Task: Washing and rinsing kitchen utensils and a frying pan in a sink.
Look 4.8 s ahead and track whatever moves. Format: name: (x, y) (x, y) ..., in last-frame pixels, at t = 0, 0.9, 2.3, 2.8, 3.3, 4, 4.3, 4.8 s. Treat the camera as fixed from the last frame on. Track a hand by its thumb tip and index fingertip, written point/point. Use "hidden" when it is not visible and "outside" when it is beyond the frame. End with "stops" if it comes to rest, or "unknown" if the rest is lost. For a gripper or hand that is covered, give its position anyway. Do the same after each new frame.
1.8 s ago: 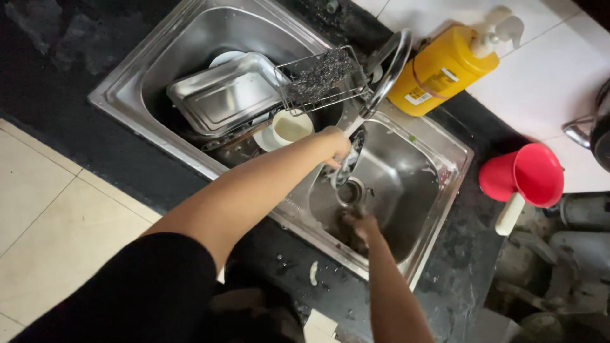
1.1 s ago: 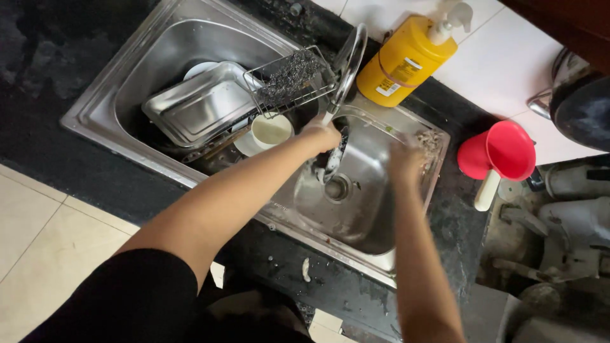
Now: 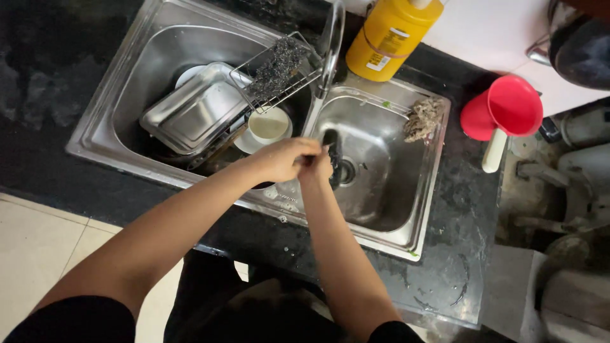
small black frying pan: (331, 160) (339, 155) (347, 162) (352, 164) (363, 156) (357, 165) (354, 162) (334, 162)
left hand: (301, 163)/(320, 156) (296, 160)/(299, 160) (314, 141)/(306, 144) (325, 122)/(316, 124) (338, 138)/(338, 136) (312, 164)/(285, 162) (287, 176)/(262, 189) (260, 196)/(240, 208)
right hand: (327, 147)/(319, 149) (311, 116)/(310, 117) (315, 133)/(320, 134) (318, 138)/(324, 126) (351, 150)/(331, 154) (303, 159)/(300, 162) (321, 153)/(319, 149) (300, 137)/(303, 131)

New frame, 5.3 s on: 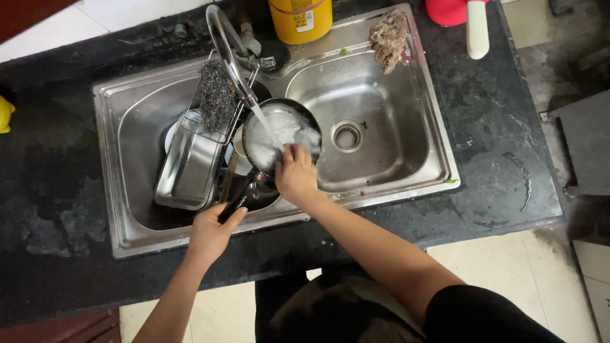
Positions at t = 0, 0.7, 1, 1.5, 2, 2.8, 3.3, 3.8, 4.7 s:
small black frying pan: (282, 137) (297, 147) (294, 150) (289, 143) (318, 104) (317, 139) (308, 144) (306, 151) (164, 249)
chrome faucet lever: (267, 63) (267, 63) (267, 63) (267, 63) (267, 63) (269, 61) (270, 62) (245, 65) hidden
left hand: (246, 212)/(239, 212) (255, 216)/(252, 225) (255, 212)/(252, 232) (254, 212)/(253, 230) (262, 176)/(257, 161) (261, 196)/(269, 176) (256, 202)/(262, 183) (238, 196)/(250, 191) outside
right hand: (276, 164)/(282, 147) (272, 133)/(275, 122) (298, 148)/(309, 140) (282, 130)/(284, 124) (300, 129)/(295, 130) (279, 63)/(276, 53) (274, 60)/(277, 62) (394, 147)/(390, 115) (132, 250)/(101, 229)

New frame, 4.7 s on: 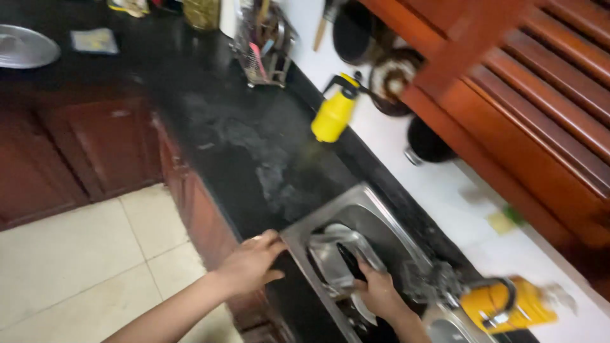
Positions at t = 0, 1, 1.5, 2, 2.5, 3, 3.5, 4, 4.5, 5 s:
small black frying pan: (372, 310) (305, 181) (264, 139) (262, 146) (264, 140) (294, 116) (343, 92) (348, 90) (338, 66) (344, 73)
black-bottomed metal pot: (355, 32) (355, 32) (355, 32) (360, 44) (358, 35) (305, 25) (261, 14) (254, 7) outside (339, 17)
left hand: (277, 276)/(287, 247) (262, 73)/(268, 83) (336, 37)/(335, 38) (348, 25)/(348, 26) (336, 21)/(336, 27) outside/(308, 8) outside/(267, 7) outside/(263, 6) outside outside
right hand: (357, 284)/(358, 255) (306, 108)/(325, 104) (287, 69)/(310, 77) (288, 85)/(309, 93) (311, 82)/(330, 93) (334, 55)/(356, 53) (374, 20)/(381, 27) (373, 16)/(380, 20) (367, 22)/(382, 7) (351, 70)/(354, 64)

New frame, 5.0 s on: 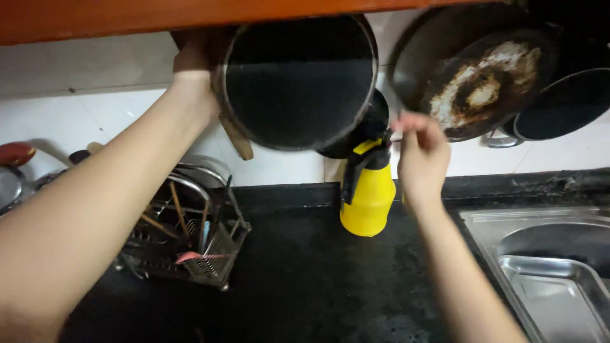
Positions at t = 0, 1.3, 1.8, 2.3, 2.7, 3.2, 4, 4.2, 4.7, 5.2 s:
black-bottomed metal pot: (297, 81) (322, 61) (348, 102) hidden hidden hidden hidden hidden hidden hidden
left hand: (199, 34)/(219, 40) (247, 33)/(271, 43) (262, 94)/(272, 99) outside outside outside unknown
right hand: (404, 132)/(397, 119) (388, 204)/(377, 200) (398, 271)/(389, 260) (536, 338)/(529, 336) outside outside unknown

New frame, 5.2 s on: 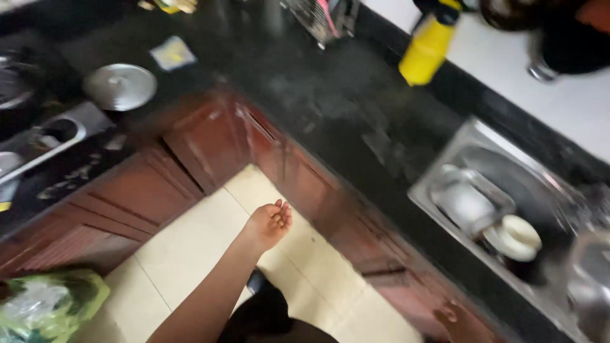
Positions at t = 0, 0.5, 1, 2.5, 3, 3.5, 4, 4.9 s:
round aluminium lid: (120, 87) (120, 87) (120, 87) outside outside stops
knobbly ginger piece: hidden hidden (188, 4) (188, 4) (188, 4) outside outside outside
left hand: (278, 211)/(279, 203) (153, 159)/(151, 153) (81, 139)/(75, 135) (100, 45)/(98, 44) (109, 48)/(108, 47) (122, 55)/(121, 56) (132, 59)/(131, 59) (133, 66)/(133, 66)
right hand: (434, 313)/(436, 299) (306, 158)/(307, 156) (155, 87)/(152, 86) outside outside (176, 7)/(190, 7) outside outside

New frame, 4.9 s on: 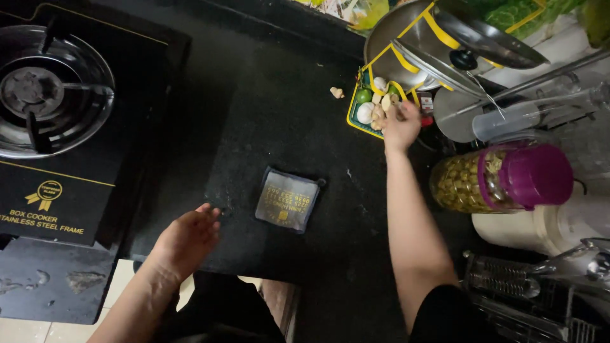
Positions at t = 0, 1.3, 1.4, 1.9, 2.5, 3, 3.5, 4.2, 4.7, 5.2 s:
grey square pot holder: (288, 200) (288, 200) (288, 200) (288, 200) (288, 200) (288, 200) (288, 200) (288, 197) (274, 165) outside
left hand: (202, 217)/(206, 206) (202, 212)/(206, 201) (201, 211)/(205, 200) (208, 208)/(211, 196) (224, 202)/(230, 193) (229, 206)/(234, 196) (228, 206)/(234, 198) (209, 206)/(213, 196) (190, 229)/(187, 213) outside
right hand: (386, 107)/(400, 103) (333, 106)/(332, 86) (337, 105)/(332, 85) (326, 130)/(331, 116) (387, 101)/(402, 96) (378, 109)/(387, 96) (373, 123)/(377, 109) (302, 187)/(311, 173) (282, 185)/(292, 175) outside

